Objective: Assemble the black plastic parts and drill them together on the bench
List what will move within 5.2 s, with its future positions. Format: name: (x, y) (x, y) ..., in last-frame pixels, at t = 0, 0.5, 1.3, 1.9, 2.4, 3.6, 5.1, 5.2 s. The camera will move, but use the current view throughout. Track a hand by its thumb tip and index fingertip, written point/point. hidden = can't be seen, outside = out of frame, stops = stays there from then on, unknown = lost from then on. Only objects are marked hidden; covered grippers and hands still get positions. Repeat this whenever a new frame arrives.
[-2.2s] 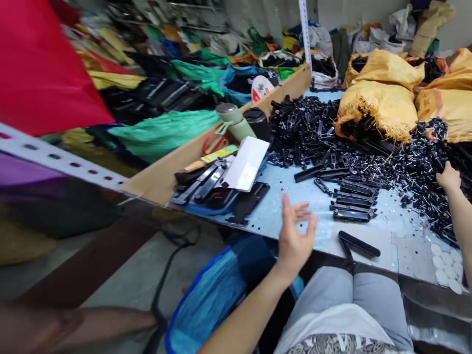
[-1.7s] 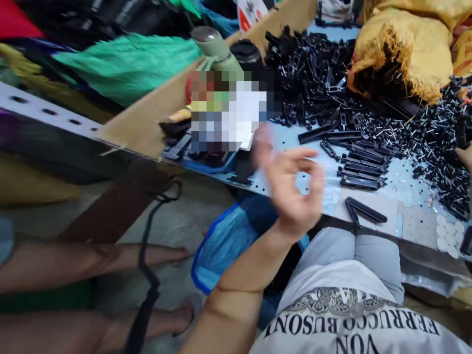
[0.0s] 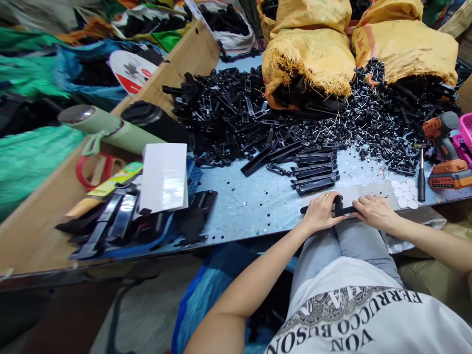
hinged black plastic bar: (322, 207) (321, 204) (321, 208) (343, 198) (343, 198) (336, 200) (337, 250) (323, 214)
flat black plastic strip: (351, 209) (349, 208) (349, 208) (362, 203) (372, 202) (359, 207) (342, 257) (330, 217)
left hand: (347, 218)/(340, 198) (346, 220)/(340, 196) (348, 216)/(340, 201) (361, 177)/(365, 167) (342, 168)/(346, 166) (326, 205)/(328, 194) (336, 266)/(340, 227) (335, 240)/(328, 207)
right hand: (353, 214)/(357, 209) (352, 214)/(359, 209) (354, 209)/(357, 203) (365, 206)/(366, 200) (378, 160)/(375, 158) (357, 201)/(354, 196) (334, 215)/(321, 212) (320, 190)/(315, 187)

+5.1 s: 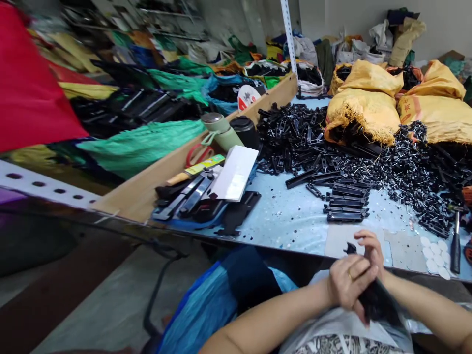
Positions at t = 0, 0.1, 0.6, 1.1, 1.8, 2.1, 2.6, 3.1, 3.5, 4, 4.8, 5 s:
hinged black plastic bar: (369, 290) (355, 246) (339, 218) (341, 213) stops
flat black plastic strip: (375, 300) (364, 250) hidden hidden hidden hidden hidden hidden hidden hidden hidden hidden
black plastic channel bar: hidden hidden (319, 171) (319, 171) (314, 172) (325, 185) (366, 236) (362, 238) (365, 238) (357, 228) (356, 239) (357, 240)
short black plastic link: hidden hidden hidden hidden hidden (276, 171) (339, 234) (342, 231) (346, 230) (350, 224) (347, 252) (346, 252)
left hand: (369, 307)/(374, 264) (365, 278)/(362, 239) (354, 224)/(352, 203) (355, 219)/(356, 207) (294, 165)/(293, 162) (287, 171)/(286, 170) (337, 241)/(338, 233) (349, 234)/(346, 227) (350, 233)/(351, 219) (348, 232)/(350, 215) (344, 243)/(344, 228) (343, 243)/(345, 230)
right hand: (371, 250)/(359, 243) (358, 220)/(353, 216) (343, 184)/(341, 180) (335, 178)/(333, 171) (310, 174)/(307, 168) (318, 181)/(318, 180) (367, 243)/(364, 230) (360, 222)/(353, 212) (359, 227)/(352, 213) (355, 234)/(351, 214) (396, 177)/(397, 172) (401, 165)/(405, 164)

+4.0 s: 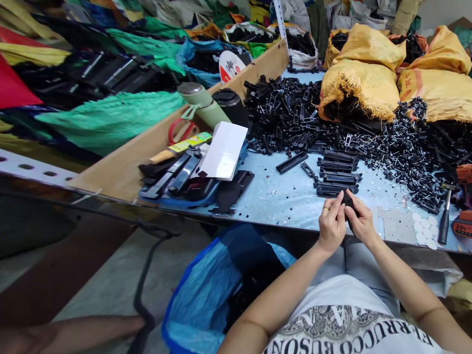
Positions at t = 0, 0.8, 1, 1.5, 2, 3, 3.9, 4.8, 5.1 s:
black plastic channel bar: (350, 206) (349, 217) (350, 217) (352, 217) (344, 210) (344, 216) (359, 215) stops
short black plastic link: (343, 202) (340, 228) (339, 229) (341, 228) (343, 226) hidden (352, 224) stops
flat black plastic strip: hidden hidden hidden (426, 148) (367, 217) (374, 225) (385, 227) stops
small metal screw: hidden hidden hidden hidden hidden hidden hidden (399, 176) (391, 190)
left hand: (340, 209)/(343, 193) (337, 220)/(337, 206) (336, 221)/(338, 209) (350, 219)/(354, 210) (345, 201)/(343, 194) (370, 231)/(368, 216) (387, 174)/(389, 175) (335, 202)/(336, 201) (332, 210)/(335, 210)
right hand: (347, 211)/(344, 193) (390, 158)/(392, 153) (397, 146)/(401, 145) (443, 154)/(440, 155) (373, 226)/(368, 218) (383, 229)/(385, 225) (402, 188)/(400, 184) (398, 179)/(397, 175) (391, 193)/(389, 192)

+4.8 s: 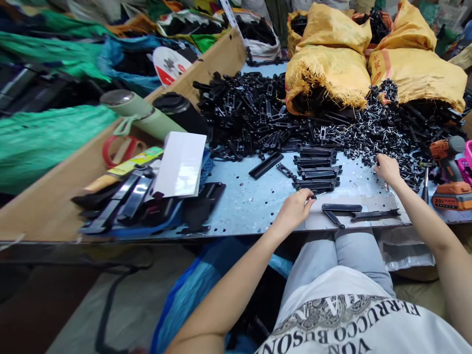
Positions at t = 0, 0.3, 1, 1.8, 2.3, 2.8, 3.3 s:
black plastic channel bar: (342, 207) (342, 207) (342, 208) (334, 212) stops
short black plastic link: (333, 219) (333, 219) (331, 220) (322, 224) (325, 223) hidden hidden
flat black plastic strip: (375, 214) (375, 214) (375, 214) (375, 214) (375, 214) (366, 212) (359, 212)
small metal screw: (378, 162) (370, 178) (356, 163) (336, 184) (352, 203) hidden hidden
left hand: (314, 200)/(315, 198) (313, 208)/(316, 208) (324, 211)/(328, 208) (315, 211)/(318, 209) (316, 209)/(318, 206) (346, 222)/(344, 206) (342, 216)/(335, 209)
right hand: (378, 166)/(376, 162) (371, 181)/(369, 180) (361, 174)/(359, 169) (339, 187)/(339, 185) (354, 205)/(350, 206) (350, 213)/(346, 208) (357, 217)/(369, 212)

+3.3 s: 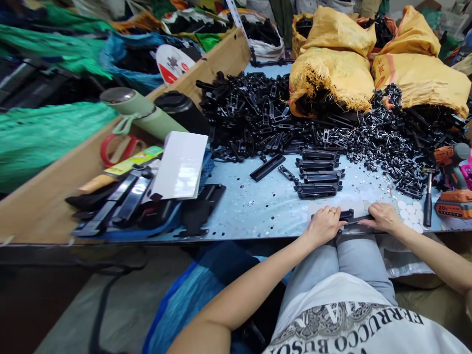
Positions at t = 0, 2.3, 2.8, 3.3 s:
black plastic channel bar: (336, 214) (312, 210) stops
left hand: (345, 223)/(338, 215) (338, 169)/(322, 157) (339, 167)/(328, 157) (338, 166)/(328, 157)
right hand: (360, 224)/(372, 218) (433, 164)/(442, 168) unknown

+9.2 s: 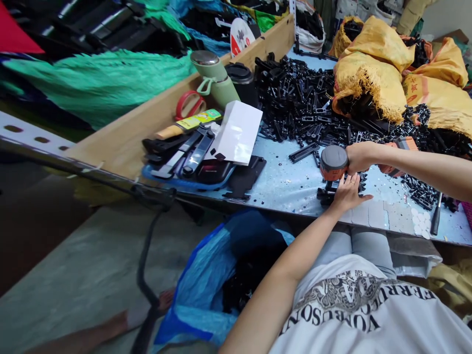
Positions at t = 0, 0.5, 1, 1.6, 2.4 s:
orange cordless drill: (354, 160) (354, 176) (394, 140) (391, 146) (395, 163)
right hand: (353, 176)/(353, 171) (352, 192)/(352, 186) (384, 151)/(385, 148) (385, 159)/(385, 157) (388, 175)/(384, 169)

